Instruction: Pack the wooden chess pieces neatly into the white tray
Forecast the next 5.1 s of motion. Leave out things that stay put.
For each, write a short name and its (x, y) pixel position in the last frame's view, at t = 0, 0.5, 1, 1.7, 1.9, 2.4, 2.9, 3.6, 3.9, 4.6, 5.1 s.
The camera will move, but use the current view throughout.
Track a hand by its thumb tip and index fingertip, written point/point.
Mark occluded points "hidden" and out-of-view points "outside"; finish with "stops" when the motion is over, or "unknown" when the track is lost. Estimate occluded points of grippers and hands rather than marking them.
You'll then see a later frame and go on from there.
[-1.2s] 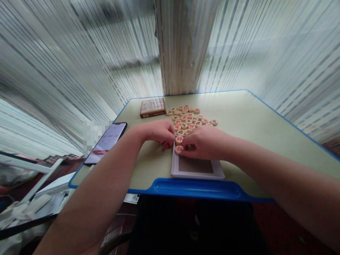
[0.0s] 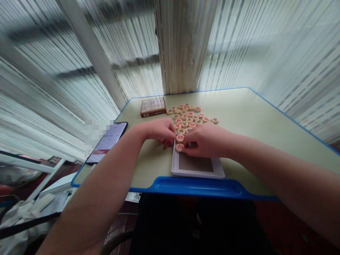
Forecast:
round wooden piece with red character: hidden hidden hidden hidden hidden hidden (198, 113) (197, 114) (186, 120) (184, 118) (184, 110)
left hand: (173, 141)/(172, 146) (172, 140)/(172, 146) (167, 136)/(166, 141) (169, 135)/(172, 139) (170, 134)/(174, 138) (173, 133)/(176, 136) (172, 133)/(173, 137) (171, 132)/(171, 137) (174, 129)/(177, 133) (185, 118)/(182, 127) (182, 113)/(180, 117)
right hand: (182, 148)/(189, 148) (181, 148)/(191, 149) (195, 127)/(198, 129) (204, 118)/(201, 119) (195, 120)/(189, 118) (195, 118)/(191, 115) (199, 116)/(197, 117) (197, 117)/(195, 114) (187, 124)/(185, 123) (186, 123)/(186, 117) (192, 113)/(188, 111)

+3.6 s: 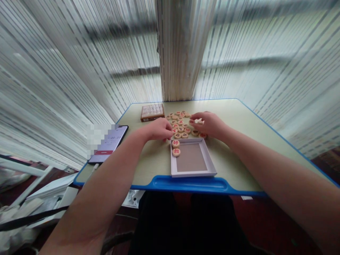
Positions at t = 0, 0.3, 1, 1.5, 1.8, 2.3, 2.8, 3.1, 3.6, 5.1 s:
round wooden piece with red character: (192, 120) (183, 125) (181, 124) (180, 117) (182, 120) (180, 147) (175, 150) (175, 151) (172, 148) (172, 148)
left hand: (169, 136)/(169, 140) (171, 133)/(174, 137) (181, 123)/(178, 131) (179, 119)/(177, 123) (180, 122)/(178, 125) (178, 133)/(175, 133) (179, 124)/(175, 126) (179, 123)/(175, 126) (179, 126)/(174, 130) (170, 138)/(166, 140)
right hand: (192, 123)/(190, 120) (183, 129)/(181, 128) (182, 128)/(182, 123) (187, 120)/(184, 117) (183, 124)/(183, 119) (184, 151)/(183, 148) (179, 153)/(179, 151) (178, 152)/(181, 153) (185, 126)/(183, 128) (181, 150)/(182, 149)

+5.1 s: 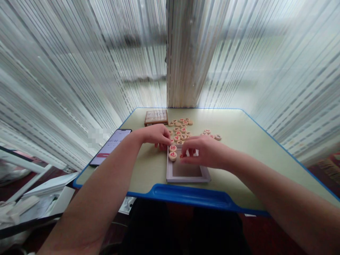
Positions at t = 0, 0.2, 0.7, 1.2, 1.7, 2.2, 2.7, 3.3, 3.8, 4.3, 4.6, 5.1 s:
round wooden piece with red character: (182, 157) (178, 164) (179, 165) (175, 164) (173, 165) (172, 165) (172, 165) (172, 165) (171, 165) (176, 167) stops
right hand: (182, 159)/(184, 158) (179, 167)/(179, 166) (185, 165)/(185, 165) (181, 163)/(182, 165) (179, 164)/(181, 166) (179, 163)/(181, 165) (174, 158)/(173, 159) (173, 167)/(173, 169) (173, 163)/(176, 164) (209, 120)/(207, 127) (219, 134)/(216, 134) (219, 139)/(217, 139)

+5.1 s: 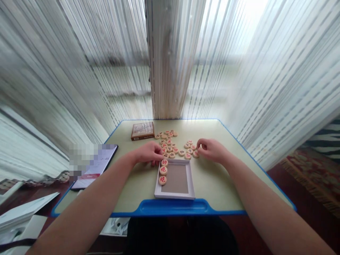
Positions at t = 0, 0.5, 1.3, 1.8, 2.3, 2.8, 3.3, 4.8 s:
left hand: (164, 159)/(160, 160) (157, 143)/(156, 146) (156, 139)/(153, 142) unknown
right hand: (200, 149)/(198, 149) (193, 147)/(193, 148) (193, 147)/(192, 147) (194, 143)/(193, 139) (192, 146)/(192, 146) (191, 147)/(192, 147) (191, 143)/(191, 138) (165, 182)/(166, 172)

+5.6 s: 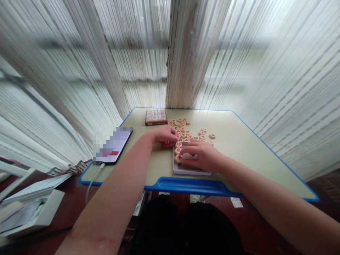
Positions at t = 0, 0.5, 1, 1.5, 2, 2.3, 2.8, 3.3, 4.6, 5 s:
left hand: (175, 142)/(174, 142) (175, 142)/(174, 142) (176, 142)/(174, 142) (175, 142)/(174, 142) (175, 142)/(174, 142) (175, 142)/(174, 142) (176, 142)/(174, 141) (176, 142)/(174, 142) (175, 131)/(180, 129) (174, 133)/(178, 133)
right hand: (181, 161)/(180, 157) (181, 160)/(182, 159) (182, 154)/(178, 153) (184, 152)/(177, 152) (181, 159)/(179, 159) (184, 157)/(183, 159) (185, 161)/(183, 164) (186, 149)/(183, 148) (195, 139)/(190, 138) (196, 143)/(189, 143)

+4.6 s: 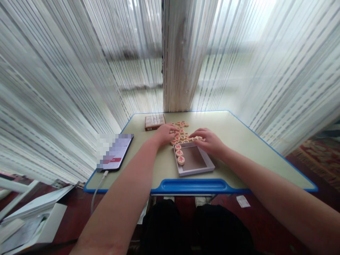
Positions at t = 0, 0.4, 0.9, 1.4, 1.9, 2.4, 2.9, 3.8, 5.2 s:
round wooden piece with red character: hidden hidden hidden (185, 126) (194, 132) (189, 154) (190, 169) (184, 171) (182, 171)
left hand: (174, 133)/(179, 131) (173, 136)/(178, 135) (173, 136)/(177, 136) (171, 130)/(172, 131) (171, 138)/(170, 143) (173, 147)/(170, 150) stops
right hand: (195, 139)/(189, 139) (195, 143)/(189, 144) (184, 132)/(184, 132) (186, 129)/(184, 127) (193, 131)/(193, 130) (190, 151)/(188, 152) (194, 169)/(190, 166) (189, 170)/(191, 170) (193, 135)/(190, 136)

